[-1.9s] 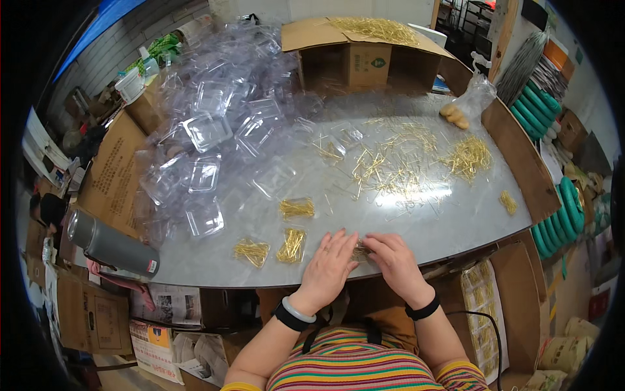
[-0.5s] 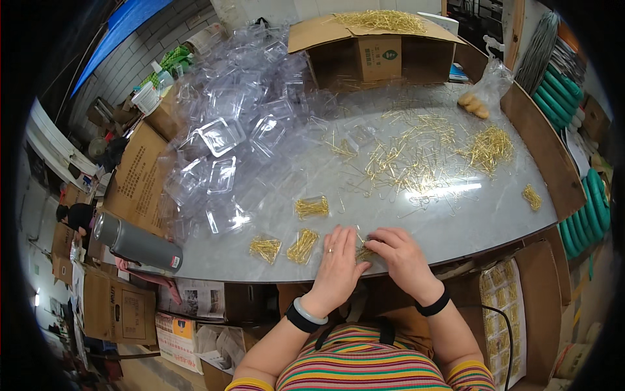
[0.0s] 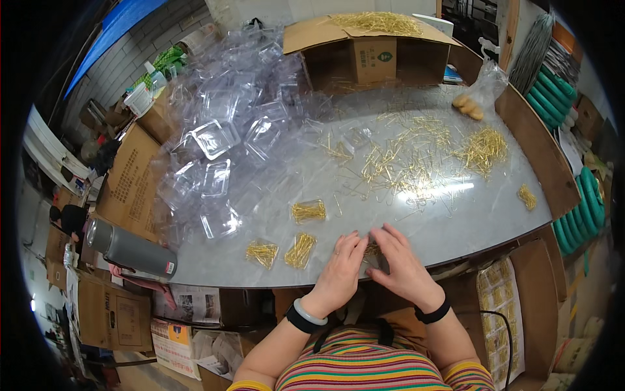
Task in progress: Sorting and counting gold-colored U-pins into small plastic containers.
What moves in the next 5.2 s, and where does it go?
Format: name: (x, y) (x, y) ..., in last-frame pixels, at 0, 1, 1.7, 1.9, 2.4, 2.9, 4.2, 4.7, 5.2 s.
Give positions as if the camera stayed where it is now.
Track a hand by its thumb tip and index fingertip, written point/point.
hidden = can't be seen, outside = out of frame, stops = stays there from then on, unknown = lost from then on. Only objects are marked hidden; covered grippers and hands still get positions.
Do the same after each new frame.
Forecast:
bunch of gold U-pins: (372, 250) (378, 251) (359, 255) (358, 256) (359, 255) (363, 256) hidden (354, 255) (357, 256)
left hand: (355, 263)/(365, 239) (360, 263)/(369, 235) (360, 271)/(349, 230) (345, 273)/(340, 247) (348, 265)/(349, 249) (347, 261)/(346, 256) (357, 264)/(360, 233) (303, 278)/(299, 271) (293, 264)/(296, 269)
right hand: (377, 265)/(373, 232) (383, 266)/(383, 241) (370, 263)/(367, 241) (372, 261)/(368, 240) (371, 263)/(366, 248) (385, 255)/(374, 241) (370, 258)/(362, 237) (375, 264)/(366, 247) (374, 262)/(368, 247)

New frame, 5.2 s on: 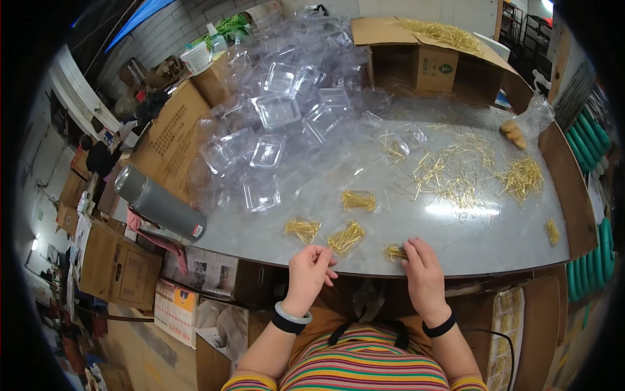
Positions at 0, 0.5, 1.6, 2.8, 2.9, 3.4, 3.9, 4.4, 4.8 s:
small clear plastic container of gold pins: (346, 238) (366, 307) (379, 255) (388, 252) (392, 250) (366, 242) (360, 235) (361, 220) (361, 220)
left hand: (330, 249)/(330, 256) (348, 304)/(352, 308) (369, 268)/(364, 243) (382, 272)/(384, 243) (385, 273)/(387, 244) (365, 266)/(362, 236) (359, 260)/(352, 226) (366, 276)/(367, 261) (379, 269)/(378, 252)
right hand: (409, 262)/(407, 246) (412, 264)/(405, 248) (391, 255)/(392, 245) (412, 235)/(408, 212) (424, 205)/(417, 186) (398, 259)/(408, 227) (394, 251)/(402, 225) (394, 259)/(396, 237) (407, 254)/(403, 239)

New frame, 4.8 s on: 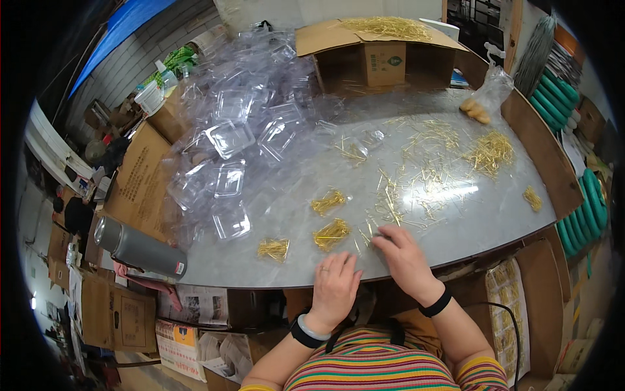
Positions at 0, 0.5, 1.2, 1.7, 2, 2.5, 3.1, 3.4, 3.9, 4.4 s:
bunch of gold U-pins: hidden hidden hidden (364, 242) (375, 249) (377, 250) (377, 251) (378, 251) (376, 251) (382, 253)
left hand: (359, 274)/(354, 258) (360, 270)/(362, 250) (318, 257)/(336, 238) (360, 272)/(360, 243) (365, 267)/(369, 240) (372, 263)/(372, 247) (371, 260)/(371, 243) (371, 259)/(371, 242) (370, 260)/(364, 235) (371, 262)/(369, 239)
right hand: (384, 254)/(377, 240) (366, 269)/(364, 243) (350, 272)/(349, 253) (378, 267)/(365, 252) (399, 250)/(385, 233) (381, 236)/(379, 224) (403, 219)/(399, 217) (405, 225)/(400, 223) (386, 231)/(373, 220) (396, 258)/(392, 241)

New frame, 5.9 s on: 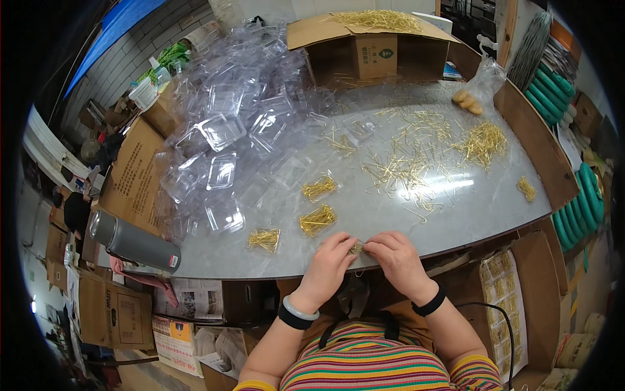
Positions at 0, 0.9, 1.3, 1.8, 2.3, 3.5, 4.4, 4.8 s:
small clear plastic container of gold pins: (317, 220) (317, 220) (317, 220) (320, 221) (327, 241) (333, 246) stops
bunch of gold U-pins: (357, 248) (359, 251) (355, 251) (357, 253) (361, 267) hidden hidden hidden
left hand: (356, 260)/(354, 239) (353, 256)/(357, 245) (311, 247)/(308, 242) (312, 237)/(313, 243) (311, 256)/(317, 259) (342, 264)/(317, 227) (346, 265)/(327, 230) (347, 269)/(330, 233)
right hand: (378, 256)/(369, 246) (370, 259)/(363, 243) (369, 258)/(367, 249) (373, 257)/(371, 249) (377, 271)/(371, 259) (365, 244)/(360, 237) (354, 249)/(352, 223) (350, 261)/(348, 229)

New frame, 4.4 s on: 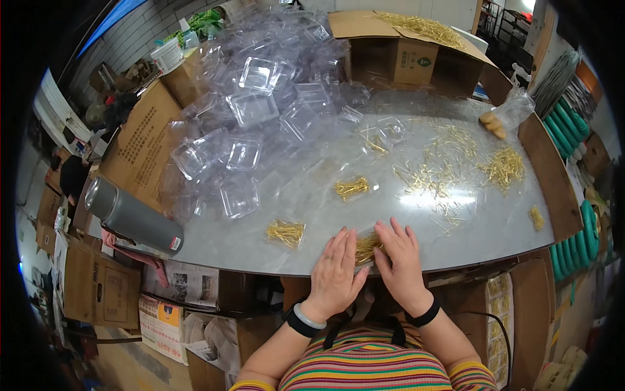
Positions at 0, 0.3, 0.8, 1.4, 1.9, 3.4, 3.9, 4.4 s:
small clear plastic container of gold pins: (365, 248) (364, 250) (367, 250) (402, 241) (523, 234) (531, 227) stops
left hand: (365, 269)/(353, 231) (365, 273)/(355, 234) (363, 270)/(356, 235) (369, 278)/(348, 235) (359, 274)/(344, 234) (388, 255)/(383, 223) (385, 253)/(373, 217) (385, 253)/(378, 225)
right hand: (375, 253)/(378, 227) (370, 265)/(373, 233) (379, 257)/(381, 230) (425, 238)/(427, 225) (532, 245)/(536, 241) (405, 232)/(392, 220) (403, 221)/(388, 212) (393, 223)/(384, 215)

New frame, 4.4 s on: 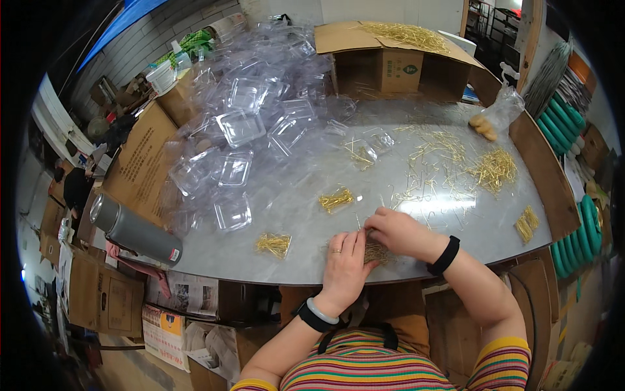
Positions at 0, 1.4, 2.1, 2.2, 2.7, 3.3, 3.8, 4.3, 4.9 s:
bunch of gold U-pins: (374, 251) (358, 253) (360, 253) (354, 256) (371, 253) (372, 254) (359, 256) (358, 248) (355, 257)
left hand: (373, 261)/(364, 235) (357, 265)/(351, 233) (364, 268)/(348, 230) (360, 266)/(341, 227) (368, 274)/(353, 235) (366, 270)/(364, 237) (355, 267)/(355, 231) (351, 269)/(356, 237) (346, 275)/(345, 233)
right hand: (381, 232)/(372, 224) (363, 271)/(367, 237) (369, 240)/(355, 219) (362, 252)/(347, 231) (386, 269)/(383, 231) (382, 266)/(386, 232) (370, 270)/(362, 245) (356, 260)/(362, 230) (364, 274)/(364, 242)

